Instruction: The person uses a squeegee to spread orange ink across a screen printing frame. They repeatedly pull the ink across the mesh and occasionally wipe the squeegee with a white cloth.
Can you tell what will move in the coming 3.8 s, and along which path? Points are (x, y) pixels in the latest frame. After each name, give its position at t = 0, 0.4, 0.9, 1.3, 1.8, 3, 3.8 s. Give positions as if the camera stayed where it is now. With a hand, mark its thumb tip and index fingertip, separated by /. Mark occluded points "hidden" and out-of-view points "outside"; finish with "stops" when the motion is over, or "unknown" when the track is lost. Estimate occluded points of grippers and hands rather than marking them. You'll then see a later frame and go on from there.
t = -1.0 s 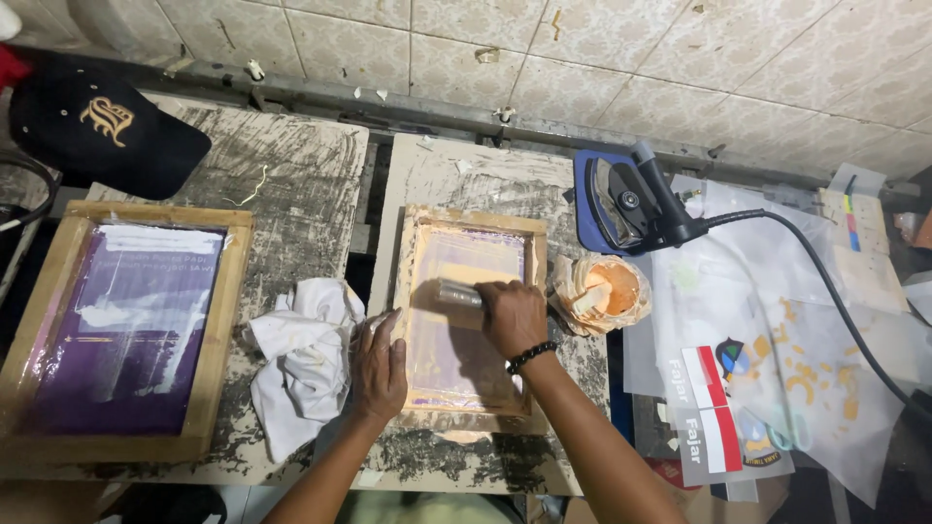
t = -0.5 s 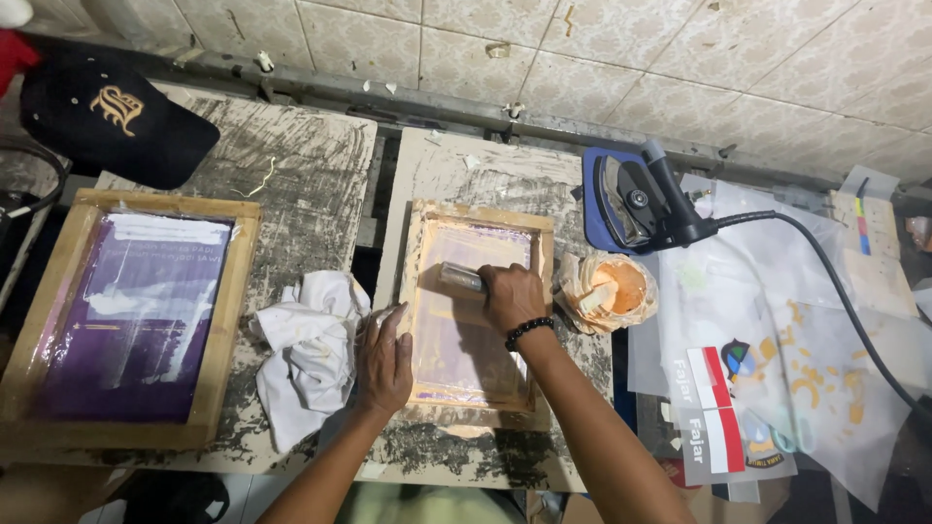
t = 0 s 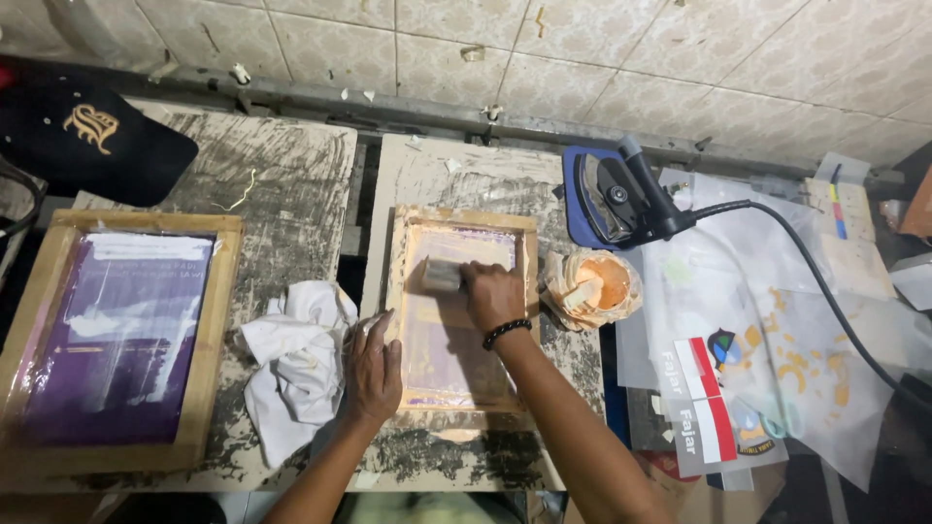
metal-handled squeegee: (451, 278) (462, 266) (448, 305) (470, 308) (464, 295) (447, 280) (444, 302)
right hand: (473, 285)/(464, 278) (490, 274)/(479, 269) (476, 312)/(467, 313) (480, 329)/(472, 304) (470, 314)/(456, 278) (462, 282)/(456, 277) (470, 310)/(458, 307)

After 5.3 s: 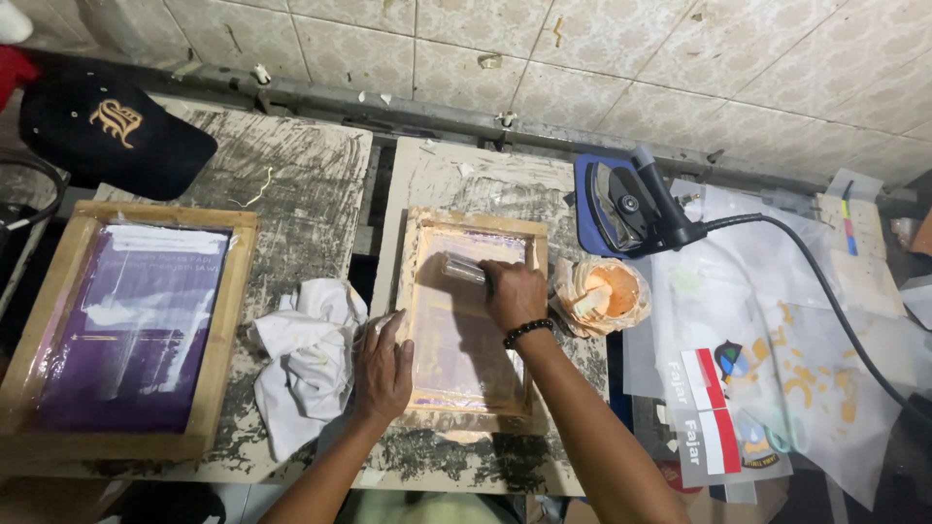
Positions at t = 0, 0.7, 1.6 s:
metal-handled squeegee: (470, 272) (468, 270) (519, 328)
left hand: (407, 341)/(405, 313) (408, 341)/(405, 311) (401, 357)/(377, 317)
right hand: (494, 282)/(481, 274) (496, 278)/(489, 279) (517, 328)/(551, 302)

